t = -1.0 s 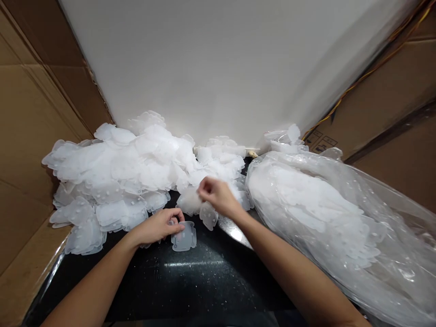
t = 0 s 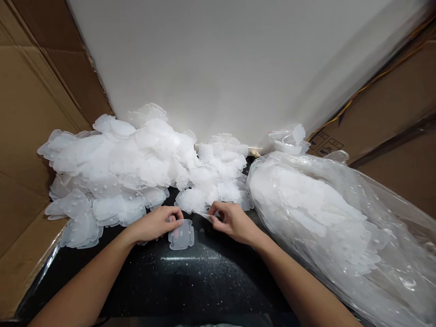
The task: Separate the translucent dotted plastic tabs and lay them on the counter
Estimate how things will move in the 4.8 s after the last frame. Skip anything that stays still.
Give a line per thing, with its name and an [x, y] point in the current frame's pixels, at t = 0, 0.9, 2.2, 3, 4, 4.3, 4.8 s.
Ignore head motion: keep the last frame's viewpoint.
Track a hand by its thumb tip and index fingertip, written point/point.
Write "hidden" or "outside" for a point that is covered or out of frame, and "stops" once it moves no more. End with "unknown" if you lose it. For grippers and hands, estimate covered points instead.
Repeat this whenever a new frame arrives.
translucent dotted plastic tab: [181, 234] [183, 230] [183, 231] [184, 231] [186, 228] [186, 230] [169, 215]
translucent dotted plastic tab: [204, 215] [212, 227] [212, 228] [212, 230] [210, 239] [210, 240] [226, 227]
left hand: [189, 221]/[182, 226] [187, 210]/[183, 223] [185, 210]/[184, 223] [189, 217]/[184, 223] [189, 220]/[185, 216] [188, 212]/[186, 218] [181, 203]/[172, 206]
right hand: [212, 218]/[212, 220] [217, 207]/[215, 212] [215, 213]/[214, 216] [215, 218]/[218, 219] [207, 232]/[208, 223] [207, 234]/[209, 227] [211, 206]/[222, 217]

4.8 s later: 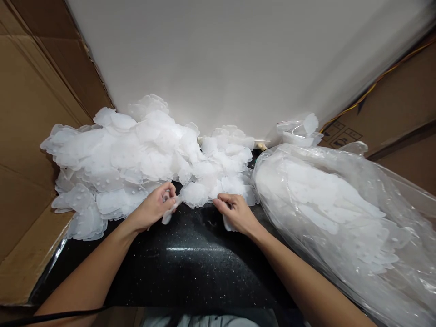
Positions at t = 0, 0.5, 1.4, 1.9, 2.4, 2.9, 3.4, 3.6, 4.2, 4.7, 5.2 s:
translucent dotted plastic tab: [170, 210] [166, 218] [161, 231] [158, 231] [160, 235] [166, 224] [168, 226] [166, 226] [168, 225] hidden hidden
translucent dotted plastic tab: [228, 222] [236, 224] [249, 227] [239, 234] [253, 232] [250, 221] [250, 222] [249, 222] [246, 226] [241, 229] [243, 229]
translucent dotted plastic tab: hidden hidden [181, 235] [181, 236] [193, 223] stops
translucent dotted plastic tab: hidden hidden [212, 225] [212, 228] [218, 220] [219, 218] [219, 218] [219, 218] [219, 220] [218, 222] [220, 224]
left hand: [182, 198]/[173, 200] [190, 205]/[191, 196] [185, 217]/[184, 218] [185, 219]/[185, 219] [183, 229]/[187, 235] [184, 203]/[186, 207] [185, 206]/[187, 210] [184, 206]/[188, 211] [186, 205]/[187, 210] [187, 208]/[185, 213] [192, 216]/[186, 215]
right hand: [213, 201]/[225, 212] [202, 203]/[199, 201] [230, 218]/[224, 217] [218, 229]/[220, 219] [231, 223]/[229, 223] [238, 205]/[228, 205] [234, 204]/[228, 207] [232, 206]/[228, 209] [221, 211]/[227, 211] [221, 220]/[225, 212] [227, 215]/[224, 216]

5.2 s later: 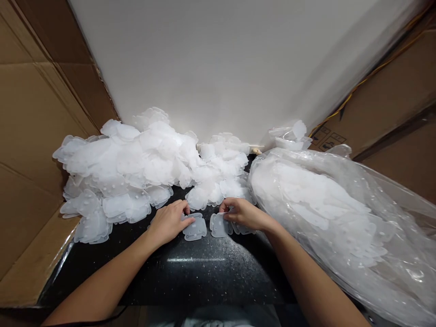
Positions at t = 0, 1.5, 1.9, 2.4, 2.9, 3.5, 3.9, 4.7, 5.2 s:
translucent dotted plastic tab: hidden hidden hidden hidden hidden [227, 210] [220, 218] [225, 213] [225, 233]
left hand: [193, 217]/[187, 217] [191, 203]/[194, 206] [189, 203]/[193, 206] [186, 198]/[189, 202] [189, 208]/[190, 186] [185, 210]/[193, 203] [192, 199]/[195, 199] [182, 188]/[202, 200] [182, 188]/[201, 199]
right hand: [227, 216]/[224, 217] [275, 186]/[274, 157] [285, 169]/[279, 170] [290, 187]/[278, 169] [200, 185]/[200, 178] [225, 209]/[220, 191] [221, 206]/[217, 205] [233, 192]/[222, 198] [230, 213]/[225, 225]

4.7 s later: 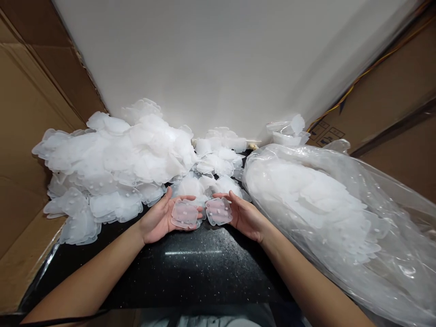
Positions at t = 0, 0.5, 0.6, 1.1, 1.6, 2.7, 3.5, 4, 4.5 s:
translucent dotted plastic tab: [185, 213] [186, 215] [186, 214] [186, 213] [187, 213] [191, 215] [190, 233] [190, 219] [191, 223]
translucent dotted plastic tab: [219, 212] [218, 233] [218, 230] [218, 230] [218, 230] [217, 217] [222, 219] [230, 229] [228, 233]
left hand: [173, 186]/[195, 198] [173, 186]/[194, 197] [173, 187]/[194, 197] [173, 185]/[194, 194] [174, 185]/[194, 194] [192, 228]/[195, 223] [188, 224]/[198, 205] [184, 208]/[185, 205] [188, 220]/[188, 210]
right hand: [226, 191]/[215, 196] [222, 213]/[218, 225] [224, 205]/[217, 211] [228, 199]/[224, 200] [226, 248]/[216, 225] [225, 199]/[218, 202] [219, 212]/[221, 210] [218, 216]/[215, 221] [211, 219]/[213, 216]

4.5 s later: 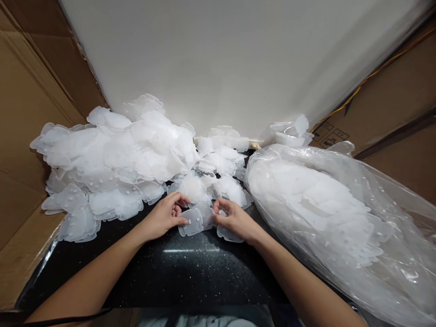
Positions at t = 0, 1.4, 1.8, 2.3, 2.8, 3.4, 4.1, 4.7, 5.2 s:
translucent dotted plastic tab: [191, 222] [185, 226] stops
translucent dotted plastic tab: [230, 233] [244, 232] [244, 232] [243, 234] [279, 180] hidden hidden hidden hidden
translucent dotted plastic tab: [206, 215] [213, 225] [213, 225] [213, 230] hidden hidden hidden hidden hidden
translucent dotted plastic tab: hidden hidden hidden hidden [200, 204] [200, 204] [216, 228] stops
left hand: [189, 220]/[189, 209] [185, 203]/[191, 200] [185, 202]/[191, 201] [186, 219]/[193, 205] [189, 215]/[191, 205] [186, 212]/[189, 205] [189, 207]/[191, 208] [188, 203]/[190, 207] [190, 212]/[191, 208]
right hand: [212, 218]/[214, 216] [223, 219]/[223, 218] [222, 220]/[221, 219] [222, 222]/[225, 222] [281, 157]/[283, 150] [210, 207]/[212, 203] [220, 212]/[215, 216] [222, 211]/[217, 217] [218, 211]/[221, 215]

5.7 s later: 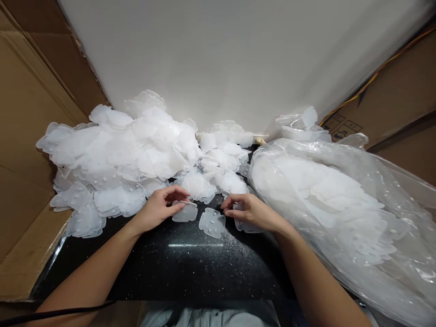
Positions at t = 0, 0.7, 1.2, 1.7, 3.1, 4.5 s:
translucent dotted plastic tab: [185, 212] [186, 227] [193, 219] hidden hidden hidden
translucent dotted plastic tab: hidden hidden hidden [178, 206] [184, 218] [188, 219]
left hand: [187, 205]/[189, 199] [175, 189]/[180, 187] [183, 197]/[182, 181] [179, 198]/[178, 193] [186, 191]/[193, 202] [175, 200]/[200, 205]
right hand: [224, 213]/[223, 213] [207, 215]/[205, 212] [206, 220]/[207, 220] unknown

